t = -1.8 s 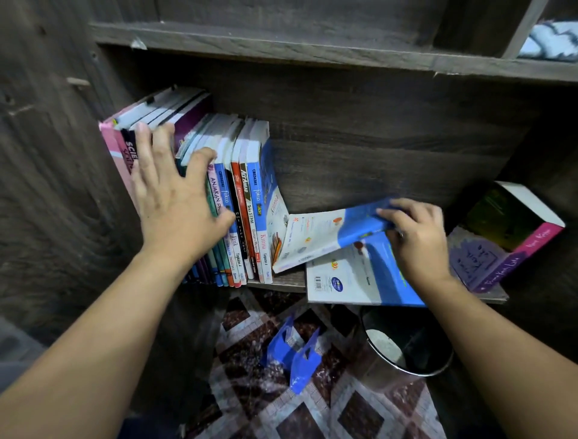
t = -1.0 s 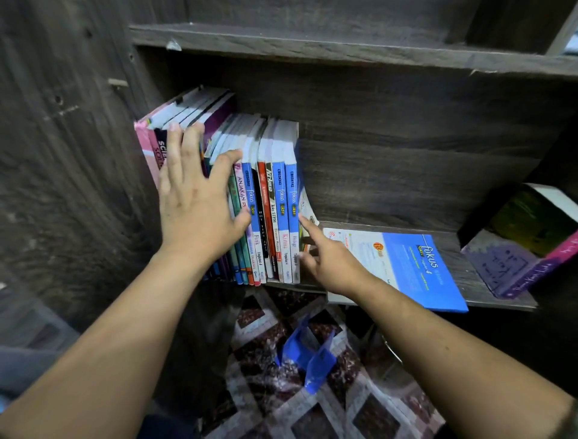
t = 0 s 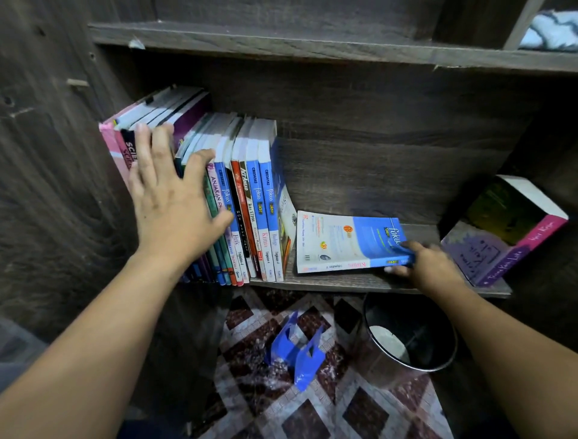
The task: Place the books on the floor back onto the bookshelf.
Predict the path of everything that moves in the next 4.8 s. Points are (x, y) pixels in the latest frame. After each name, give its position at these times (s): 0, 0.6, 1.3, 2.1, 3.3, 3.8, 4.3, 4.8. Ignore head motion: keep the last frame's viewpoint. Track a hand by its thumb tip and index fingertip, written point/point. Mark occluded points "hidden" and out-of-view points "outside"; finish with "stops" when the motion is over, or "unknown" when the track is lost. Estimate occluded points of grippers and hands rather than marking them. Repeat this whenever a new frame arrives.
blue and white Fokus textbook: (352, 243) (319, 205) (285, 202) (286, 213) stops
bunch of books with gray top cover: hidden hidden hidden outside outside outside outside (438, 288)
left hand: (228, 209)/(204, 153) (229, 209)/(206, 154) (222, 208)/(204, 152) (435, 323)/(440, 276) outside/(562, 437) (576, 433)/(558, 429) outside (416, 294)/(426, 273)
right hand: (385, 273)/(402, 248) (325, 202)/(330, 179) (267, 248)/(285, 193) (518, 412)/(508, 376) outside outside outside (472, 307)/(466, 282)

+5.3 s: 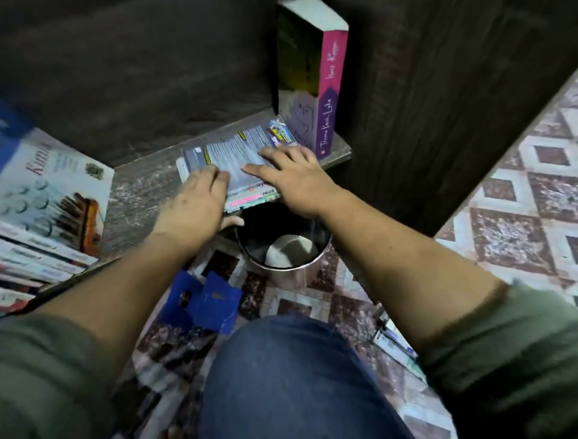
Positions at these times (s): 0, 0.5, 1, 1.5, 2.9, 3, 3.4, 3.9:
bunch of books with gray top cover: (237, 167) (256, 181) stops
bunch of books with colorful navy top cover: (480, 326) (480, 326) (447, 333) (452, 310) (233, 127) (243, 150) (243, 147) (236, 158)
bunch of dark, yellow and red books: hidden hidden hidden (419, 335) (419, 335) (419, 335) (429, 331) (442, 325)
left hand: (238, 223)/(218, 175) (358, 260)/(356, 240) (433, 253)/(426, 248) (435, 252)/(425, 257) (184, 150)/(181, 123) (215, 187)/(207, 150) (241, 213)/(220, 160) (430, 265)/(414, 272)
right hand: (277, 183)/(246, 161) (383, 311)/(377, 302) (419, 356)/(434, 313) (452, 319)/(462, 315) (258, 121)/(239, 104) (271, 151)/(248, 131) (288, 191)/(280, 153) (427, 357)/(423, 339)

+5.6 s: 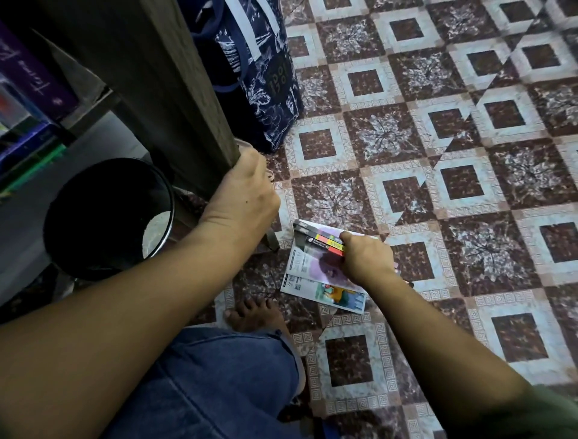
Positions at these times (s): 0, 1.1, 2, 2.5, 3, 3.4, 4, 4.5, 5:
bunch of dark, yellow and red books: (327, 244) outside outside stops
thin books with lilac and white cartoon cover: (321, 272) (321, 272) (332, 258) (324, 252) (315, 245) (283, 271) hidden outside outside
left hand: (232, 210)/(233, 222) outside (227, 224)/(222, 228) unknown
right hand: (342, 253)/(343, 236) outside (318, 297)/(313, 273) unknown

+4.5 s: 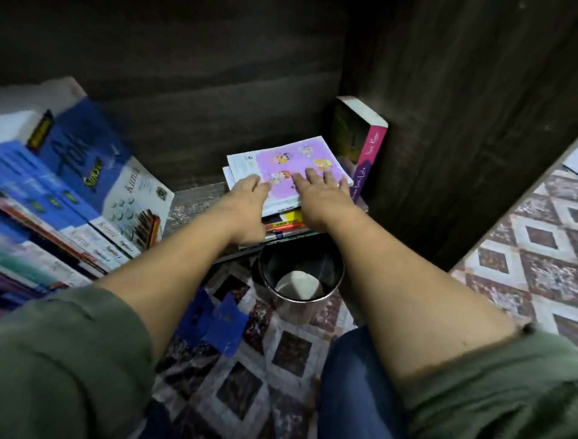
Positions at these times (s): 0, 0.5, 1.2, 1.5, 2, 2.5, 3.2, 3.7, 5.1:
left hand: (258, 225)/(266, 179) (85, 198)/(74, 158) outside outside outside outside outside outside outside
right hand: (313, 201)/(297, 167) (195, 227)/(174, 193) outside outside outside outside outside outside outside

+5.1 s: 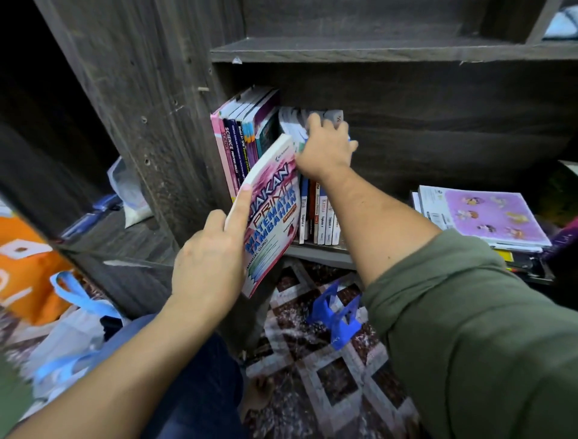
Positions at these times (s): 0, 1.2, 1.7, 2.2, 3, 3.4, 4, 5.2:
thin books with lilac and white cartoon cover: (480, 217) (480, 217) (480, 217) (480, 217) (480, 217) (480, 217) (480, 217) (457, 214)
pink Anjakan Prima workbook: (269, 215) (277, 212) (279, 179) (274, 180) hidden hidden (261, 164) (261, 164)
left hand: (236, 253)/(237, 194) (259, 185)/(272, 122) (261, 150)/(276, 99) (275, 162)/(270, 125) (293, 187)/(264, 146) (293, 172)/(266, 135) (327, 170)/(323, 130) (327, 182)/(319, 135)
right hand: (292, 147)/(311, 126) (306, 151)/(323, 128) (305, 150)/(322, 128) (301, 153)/(317, 130) (305, 240)/(335, 195) (306, 234)/(332, 185) (364, 221)/(366, 200) (443, 248)/(473, 210)

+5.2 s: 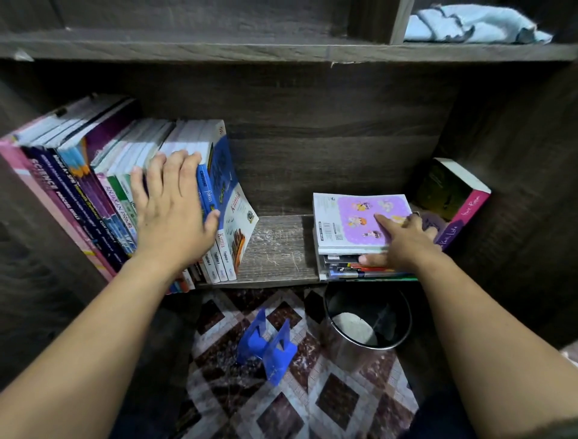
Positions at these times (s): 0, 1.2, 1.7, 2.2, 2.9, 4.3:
bunch of dark, yellow and red books: (352, 262) (352, 262) (352, 262) (365, 229) (359, 233) (247, 214)
thin books with lilac and white cartoon cover: (363, 222) (239, 205) stops
left hand: (215, 212)/(191, 156) (177, 211)/(184, 157) (189, 207)/(182, 156) (200, 206)/(182, 157) (206, 208)/(182, 160) (200, 210)/(184, 159)
right hand: (356, 261)/(376, 215) (234, 257)/(252, 209) (247, 257)/(244, 215) (327, 269)/(327, 220) (378, 270)/(362, 228) (273, 212)/(265, 213)

